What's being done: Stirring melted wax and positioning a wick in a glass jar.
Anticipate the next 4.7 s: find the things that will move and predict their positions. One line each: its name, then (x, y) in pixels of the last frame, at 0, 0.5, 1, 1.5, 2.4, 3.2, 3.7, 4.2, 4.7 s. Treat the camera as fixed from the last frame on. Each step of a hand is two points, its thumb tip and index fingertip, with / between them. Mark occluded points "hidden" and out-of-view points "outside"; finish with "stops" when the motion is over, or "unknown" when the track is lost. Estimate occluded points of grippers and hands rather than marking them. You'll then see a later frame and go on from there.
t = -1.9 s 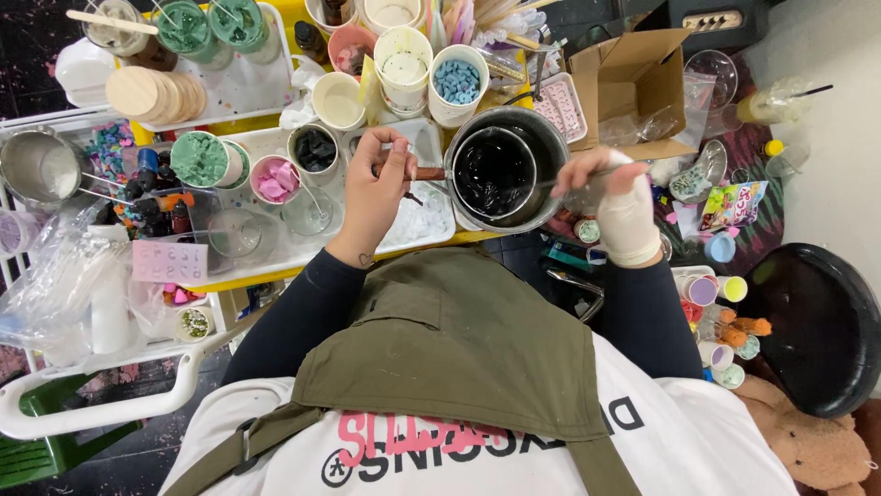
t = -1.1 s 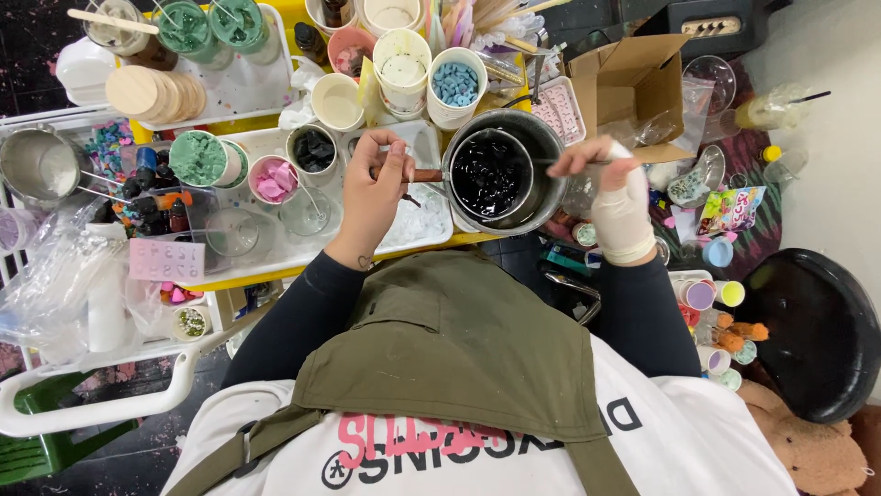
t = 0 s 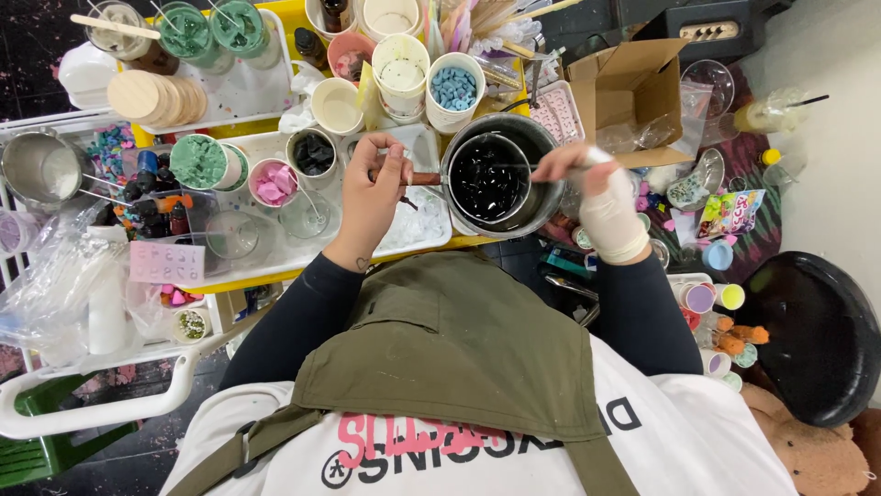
thin metal stirring rod: (537, 167) (545, 186) (556, 160) (535, 193) (549, 158) (531, 171) (550, 186) (565, 170) (538, 166)
right hand: (622, 171)/(566, 174) (618, 172)/(559, 195) (631, 160)/(569, 174) (598, 182)/(549, 196) (621, 161)/(570, 170) (608, 174)/(554, 180) (615, 184)/(555, 194) (644, 169)/(571, 185) (617, 172)/(559, 179)

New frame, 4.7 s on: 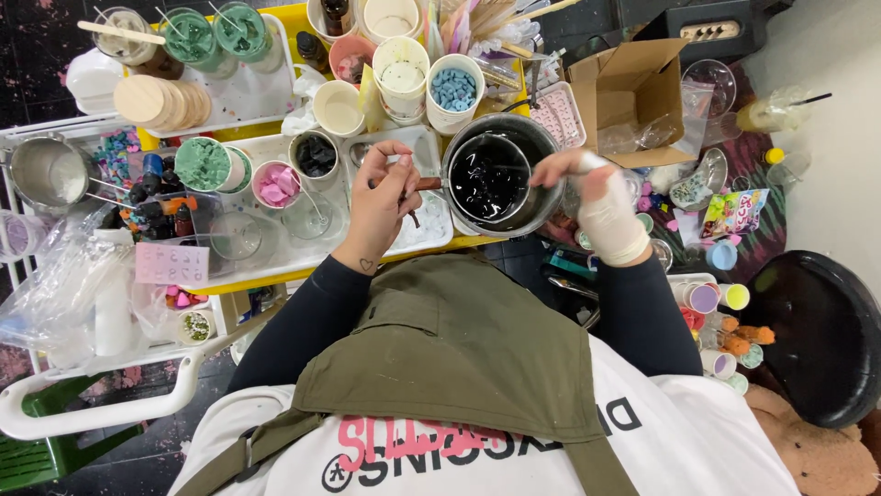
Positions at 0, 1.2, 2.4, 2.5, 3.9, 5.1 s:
thin metal stirring rod: (537, 169) (538, 199) (557, 182) (560, 169) (563, 177) (543, 173)
left hand: (406, 157)/(409, 154) (412, 157)/(417, 154) (409, 156)/(427, 163) stops
right hand: (616, 176)/(559, 182) (607, 197)/(551, 212) (611, 159)/(575, 176) (602, 153)/(575, 171) (593, 146)/(580, 171) (572, 154)/(563, 174)

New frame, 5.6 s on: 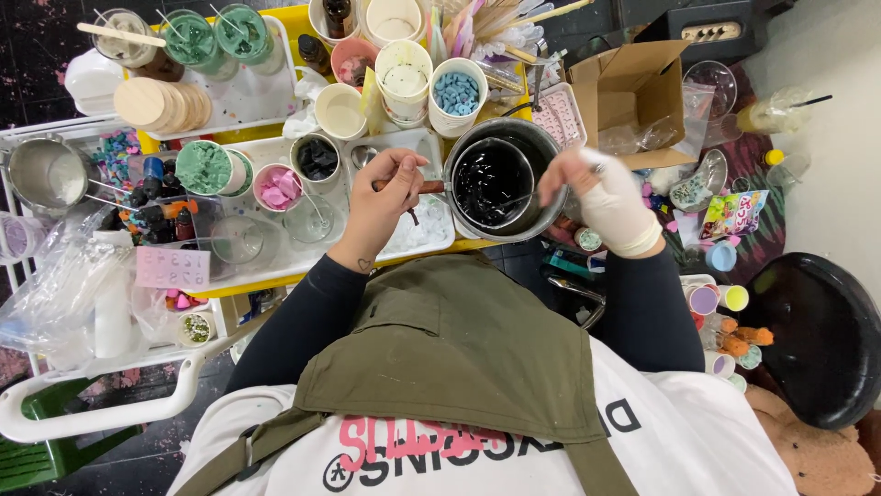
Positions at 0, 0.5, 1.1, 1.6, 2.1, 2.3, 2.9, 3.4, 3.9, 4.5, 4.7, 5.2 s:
thin metal stirring rod: (545, 189) (556, 165) (534, 189) (553, 171) (535, 191) (560, 179) (542, 194) (549, 164) (536, 192) (548, 162) (547, 188) (558, 163)
right hand: (567, 166)/(557, 194) (576, 138)/(565, 166) (537, 173)/(535, 196) (565, 151)/(556, 180) (567, 170)/(559, 189) (578, 165)/(568, 192) (567, 179)/(561, 204) (587, 147)/(579, 169) (556, 171)/(556, 192) (586, 141)/(569, 164) (567, 174)/(557, 195) (587, 134)/(571, 159)

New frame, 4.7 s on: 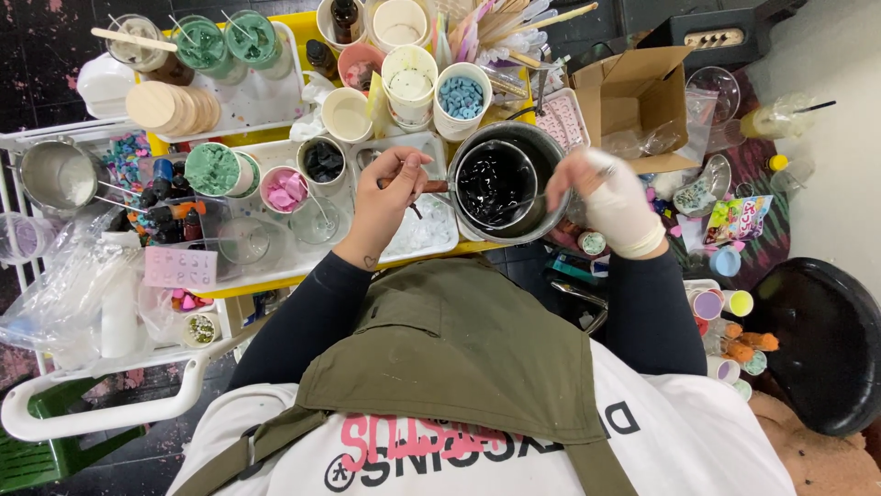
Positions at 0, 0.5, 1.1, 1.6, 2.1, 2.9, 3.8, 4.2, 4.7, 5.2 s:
thin metal stirring rod: (551, 192) (561, 167) (548, 188) (560, 164) (542, 191) (554, 184) (532, 186) (538, 185) (563, 165) (537, 177)
right hand: (571, 178)/(561, 199) (591, 138)/(575, 163) (568, 159)/(555, 189) (591, 138)/(576, 161) (557, 164)/(549, 188) (569, 151)/(555, 173) (557, 189)/(549, 192) (568, 180)/(558, 191) (600, 152)/(587, 168) (571, 162)/(563, 176)

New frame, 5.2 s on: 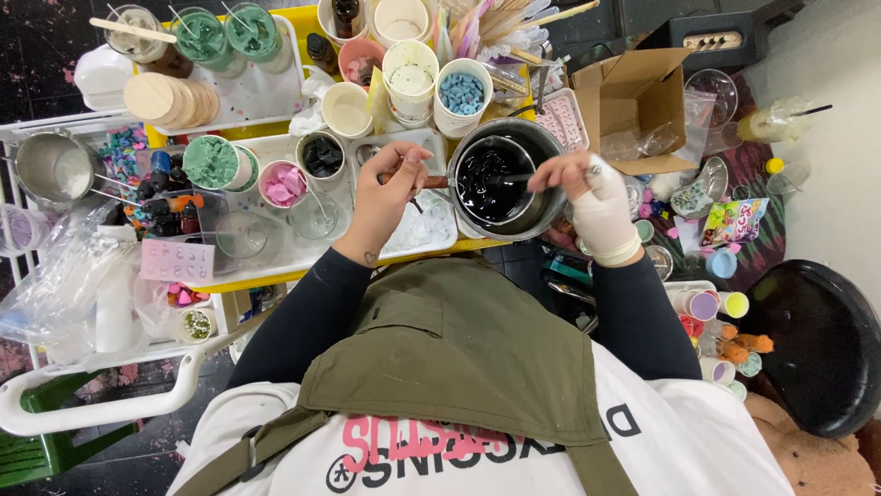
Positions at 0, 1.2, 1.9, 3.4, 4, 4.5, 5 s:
thin metal stirring rod: (540, 176) (563, 175) (557, 172) (555, 164) (556, 177) (548, 162) (536, 182)
right hand: (574, 162)/(566, 176) (571, 163)/(561, 180) (576, 156)/(563, 167) (585, 144)/(572, 159) (578, 156)/(566, 171) (572, 136)/(561, 151) (550, 166)/(542, 181)

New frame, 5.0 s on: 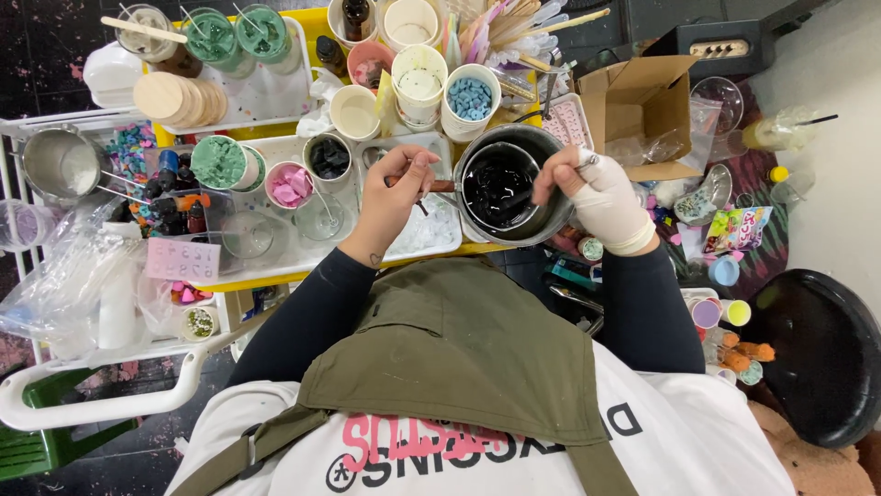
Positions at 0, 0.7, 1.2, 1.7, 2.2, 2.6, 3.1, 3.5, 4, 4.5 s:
thin metal stirring rod: (545, 183) (555, 182) (563, 164) (566, 188) (546, 195) (532, 199) stops
small melting pot with wooden handle: (502, 186) (503, 185) (508, 182) (521, 178) (511, 183) (501, 190) stops
clear glass jar with wick: (322, 218) (322, 218) (322, 218) (322, 218) (322, 218) (322, 218) (322, 218) (340, 217) (346, 226) (353, 234)
left hand: (424, 157)/(436, 162) (424, 157)/(436, 163) (423, 152)/(436, 160) (420, 155)/(428, 152) (419, 164)/(418, 156) (394, 177)/(375, 156) (365, 230)/(358, 212) (387, 244)/(334, 204) (380, 246)/(348, 198) (384, 254)/(366, 207)
right hand: (555, 168)/(546, 183) (576, 162)/(565, 177) (590, 152)/(576, 169) (569, 193)/(564, 156) (561, 195)/(577, 150) (605, 238)/(655, 187) (527, 259)/(531, 261) (425, 246)/(420, 229) (425, 234)/(427, 216) (430, 227)/(436, 217)

